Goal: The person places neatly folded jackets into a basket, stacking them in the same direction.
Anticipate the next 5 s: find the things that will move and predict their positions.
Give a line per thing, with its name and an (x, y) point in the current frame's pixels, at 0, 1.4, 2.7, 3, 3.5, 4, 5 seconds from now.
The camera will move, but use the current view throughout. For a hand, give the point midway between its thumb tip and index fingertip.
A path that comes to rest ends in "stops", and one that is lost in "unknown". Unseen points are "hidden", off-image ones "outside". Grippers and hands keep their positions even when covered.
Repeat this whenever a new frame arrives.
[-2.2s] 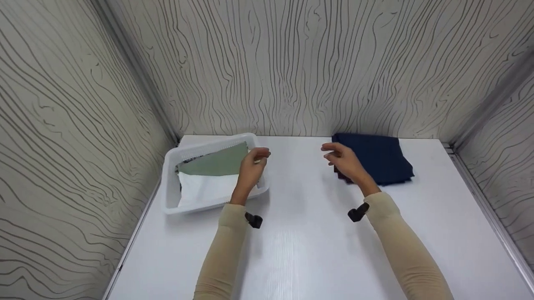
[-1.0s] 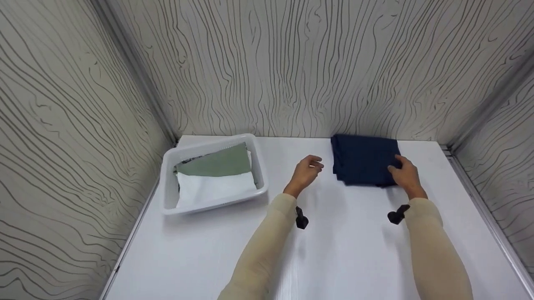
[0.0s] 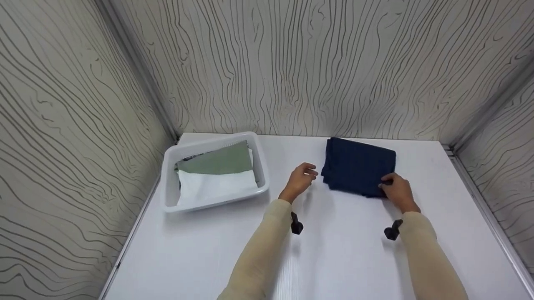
folded navy blue jacket: (359, 167) (324, 190) (321, 194) (321, 194) (320, 185) (322, 178) (320, 171)
left hand: (321, 178) (302, 184) (310, 191) (308, 189) (305, 183) (305, 175) (301, 169)
right hand: (387, 189) (357, 185) (344, 189) unknown

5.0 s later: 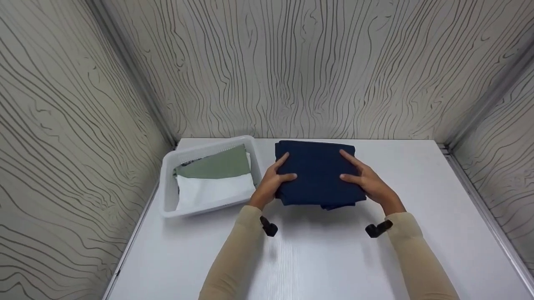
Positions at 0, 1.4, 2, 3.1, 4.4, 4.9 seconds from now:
folded navy blue jacket: (317, 172) (296, 165) (278, 165) (251, 163) (226, 163) (222, 160)
left hand: (299, 171) (277, 164) unknown

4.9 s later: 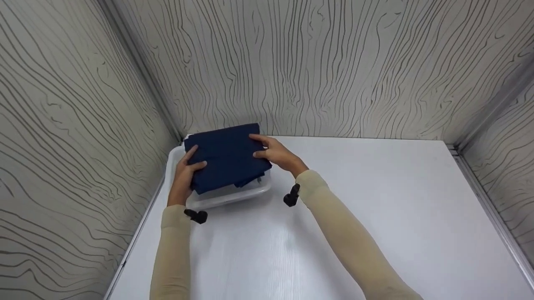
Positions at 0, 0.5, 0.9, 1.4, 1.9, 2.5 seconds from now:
folded navy blue jacket: (226, 157) (224, 160) (224, 169) stops
left hand: (209, 161) (207, 165) (208, 174) (206, 177) (205, 177) (219, 166)
right hand: (258, 152) (256, 157) (255, 166) (256, 173) (265, 176) (285, 168)

